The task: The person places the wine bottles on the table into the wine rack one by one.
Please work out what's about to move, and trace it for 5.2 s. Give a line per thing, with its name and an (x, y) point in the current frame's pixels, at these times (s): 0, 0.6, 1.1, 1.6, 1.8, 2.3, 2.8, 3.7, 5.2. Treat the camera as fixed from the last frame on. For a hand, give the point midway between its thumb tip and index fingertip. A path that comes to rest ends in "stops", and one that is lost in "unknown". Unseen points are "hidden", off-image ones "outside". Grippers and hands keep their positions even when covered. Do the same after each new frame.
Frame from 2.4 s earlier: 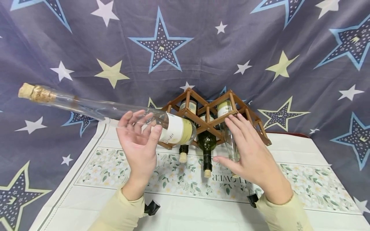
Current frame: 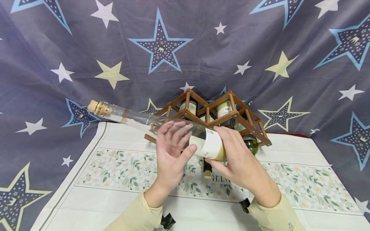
clear glass wine bottle with cork: (172, 130) (174, 129) (179, 127) (182, 127) (183, 127) (187, 127) (189, 127) (184, 136) (182, 142)
left hand: (180, 133) (181, 132) (179, 133) (174, 136) (172, 138) (171, 144) (162, 145) (162, 137) (166, 139)
right hand: (206, 144) (210, 142) (213, 140) (216, 138) (217, 138) (220, 137) (221, 137) (220, 139) (217, 141)

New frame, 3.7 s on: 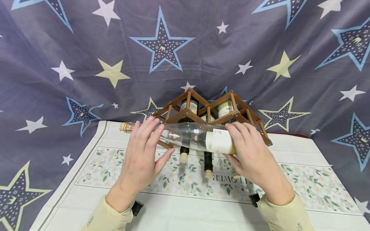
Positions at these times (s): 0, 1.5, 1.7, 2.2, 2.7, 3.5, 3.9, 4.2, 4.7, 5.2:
clear glass wine bottle with cork: (186, 135) (184, 142) (184, 142) (183, 141) (178, 141) (167, 141) (159, 141) (155, 141) (146, 143) (142, 145)
left hand: (164, 137) (168, 138) (168, 139) (166, 139) (161, 140) (145, 143) (139, 145) (135, 146) (128, 149) (122, 154)
right hand: (221, 139) (218, 141) (219, 140) (218, 140) (219, 139) (222, 138) (226, 139) (227, 141) (231, 142) (238, 143)

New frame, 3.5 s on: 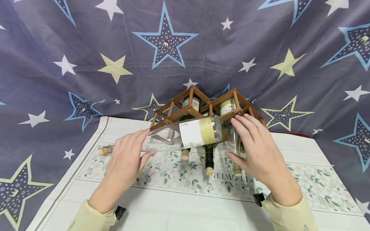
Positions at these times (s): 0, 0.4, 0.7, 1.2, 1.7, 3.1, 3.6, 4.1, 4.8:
clear glass wine bottle with cork: (169, 138) (161, 138) (157, 138) (148, 140) (143, 142) (133, 157) (134, 159) (135, 159) (139, 158)
left hand: (147, 140) (141, 141) (137, 143) (129, 145) (124, 150) (116, 165) (117, 167) (119, 166) (121, 165)
right hand: (224, 137) (228, 138) (230, 139) (233, 140) (241, 142) (255, 150) (258, 153) (260, 153) (261, 153)

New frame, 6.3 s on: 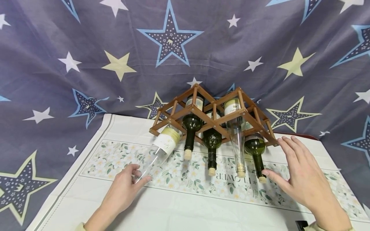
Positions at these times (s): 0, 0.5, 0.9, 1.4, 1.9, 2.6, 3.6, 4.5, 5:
clear glass wine bottle with cork: (155, 158) (158, 160) (161, 160) (164, 159) (166, 155) (168, 147) (169, 137) (171, 133) (171, 131)
left hand: (141, 170) (148, 170) (151, 169) (154, 168) (157, 167) (159, 161) (161, 153) (164, 145) (164, 144)

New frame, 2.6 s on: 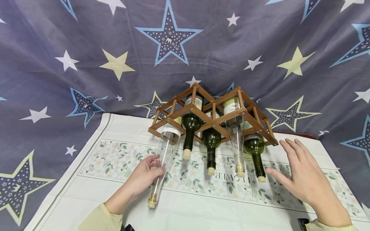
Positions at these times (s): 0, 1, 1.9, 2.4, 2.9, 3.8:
clear glass wine bottle with cork: (167, 146) (168, 136) (170, 133) (170, 131) (171, 130) hidden
left hand: (158, 161) (160, 153) (163, 145) stops

